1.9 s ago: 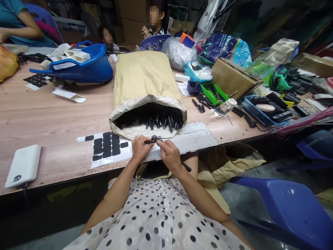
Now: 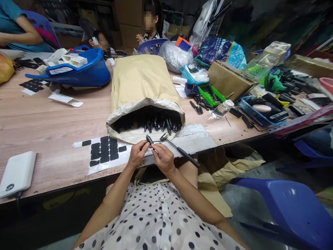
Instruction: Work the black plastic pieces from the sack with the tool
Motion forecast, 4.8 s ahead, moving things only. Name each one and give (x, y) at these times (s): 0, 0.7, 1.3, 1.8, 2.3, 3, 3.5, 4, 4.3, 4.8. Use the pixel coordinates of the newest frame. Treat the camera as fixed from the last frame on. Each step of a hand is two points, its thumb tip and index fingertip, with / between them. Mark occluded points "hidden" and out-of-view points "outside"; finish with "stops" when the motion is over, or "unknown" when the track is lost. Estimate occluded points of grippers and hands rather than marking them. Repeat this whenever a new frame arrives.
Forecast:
black plastic piece: (150, 140) (146, 142) (154, 143) (151, 144) (151, 144) (151, 143) (150, 143) (149, 141) (148, 143) (153, 147)
left hand: (150, 143)/(151, 145) (147, 143)/(150, 143) (153, 147)/(154, 143) (152, 145)/(153, 144) (152, 145)/(154, 143) (149, 142)/(151, 144) (147, 140)/(147, 146) (146, 137)/(143, 147) (148, 138)/(145, 145) (154, 145)/(153, 146)
right hand: (154, 149)/(149, 145) (151, 153)/(145, 148) (175, 146)/(173, 146) (171, 147)/(166, 140) (169, 150)/(162, 143) (174, 146)/(169, 139) (175, 147)/(169, 140) (175, 146)/(170, 140) (175, 145)/(170, 141) (155, 148)/(154, 141)

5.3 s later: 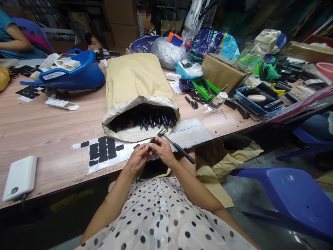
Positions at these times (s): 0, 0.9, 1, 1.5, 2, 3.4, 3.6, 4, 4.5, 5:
small hammer with black handle: (176, 146) (176, 146) (176, 146) (176, 146) (176, 146) (168, 156) (172, 154) (177, 148) stops
black plastic piece: (151, 142) (158, 167) hidden hidden hidden hidden hidden hidden hidden hidden
black plastic piece: hidden hidden hidden (141, 124) (145, 140) (150, 144) (150, 144) (152, 144) (159, 155) hidden
left hand: (152, 145)/(151, 145) (145, 134)/(143, 133) (142, 129)/(142, 128) (141, 128)/(140, 124) (149, 139)/(147, 145) (151, 146)/(150, 145) (151, 146)/(151, 145) (151, 147)/(151, 144) (160, 157)/(161, 155) (152, 171)/(152, 166)
right hand: (148, 143)/(149, 144) (156, 170)/(153, 166) (160, 169)/(156, 166) (159, 173)/(156, 170) (175, 145)/(170, 144) (166, 155)/(158, 147) (169, 155)/(161, 146) (175, 147)/(170, 139) stops

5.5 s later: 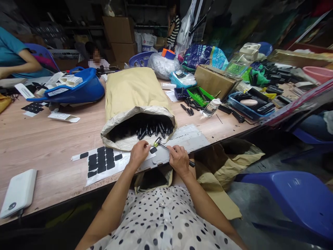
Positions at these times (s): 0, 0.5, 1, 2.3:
black plastic piece: hidden (143, 138) (148, 149) (148, 150)
left hand: (150, 146)/(150, 148) (142, 141)/(141, 141) (147, 152)/(146, 149) (148, 152)/(148, 152)

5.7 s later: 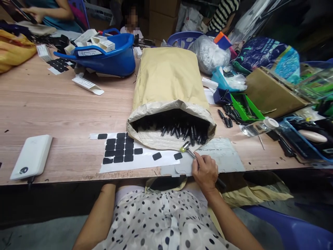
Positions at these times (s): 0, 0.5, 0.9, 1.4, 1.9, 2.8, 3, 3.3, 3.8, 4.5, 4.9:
small hammer with black handle: (204, 166) (200, 160) (198, 157) (198, 157) (199, 158) (188, 169) (188, 170) (186, 169) (193, 159) (194, 153) (194, 151)
black plastic piece: hidden hidden hidden hidden hidden (166, 148) (167, 147) (166, 148) (166, 147) (172, 160) hidden
right hand: (195, 159)/(193, 152) (193, 154)/(191, 148) (191, 152)/(189, 146) (191, 151)/(190, 145) (190, 151)/(190, 146) (183, 161)/(178, 152) (183, 163)/(177, 152) (181, 164)/(174, 152) (187, 152)/(183, 143) (184, 146)/(182, 142) (184, 146)/(182, 142)

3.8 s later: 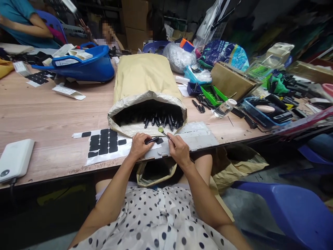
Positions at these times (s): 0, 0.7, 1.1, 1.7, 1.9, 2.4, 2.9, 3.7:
small hammer with black handle: (176, 145) (178, 141) (178, 140) (177, 140) (177, 140) (178, 139) (171, 152) (173, 150)
black plastic piece: (151, 140) (156, 148) hidden hidden hidden hidden hidden hidden
black plastic piece: hidden hidden hidden (145, 124) (145, 123) (149, 142) stops
left hand: (152, 143)/(152, 141) (156, 150)/(158, 150) (156, 173)/(158, 175) (149, 126)/(146, 123) (146, 126)/(143, 122) (149, 145)/(150, 141) stops
right hand: (170, 140)/(165, 133) (169, 137)/(166, 134) (169, 137)/(166, 134) (168, 136)/(166, 134) (168, 136)/(166, 134) (169, 136)/(165, 131) (164, 147)/(157, 140) (168, 145)/(161, 138)

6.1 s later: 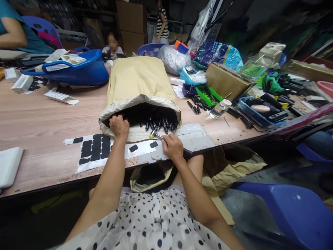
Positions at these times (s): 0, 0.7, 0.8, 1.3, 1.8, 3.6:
small hammer with black handle: (172, 143) (174, 144) (173, 143) (164, 156) (167, 154) (175, 146)
left hand: (125, 119)/(125, 116) (146, 146)/(146, 142) (147, 145)/(147, 142) (146, 145)/(146, 145) (146, 145)/(146, 144) (149, 175)/(150, 172)
right hand: (163, 139)/(161, 137) (164, 139)/(161, 135) (164, 139)/(161, 135) (157, 151)/(151, 144) (160, 149)/(154, 143) (165, 141)/(163, 137)

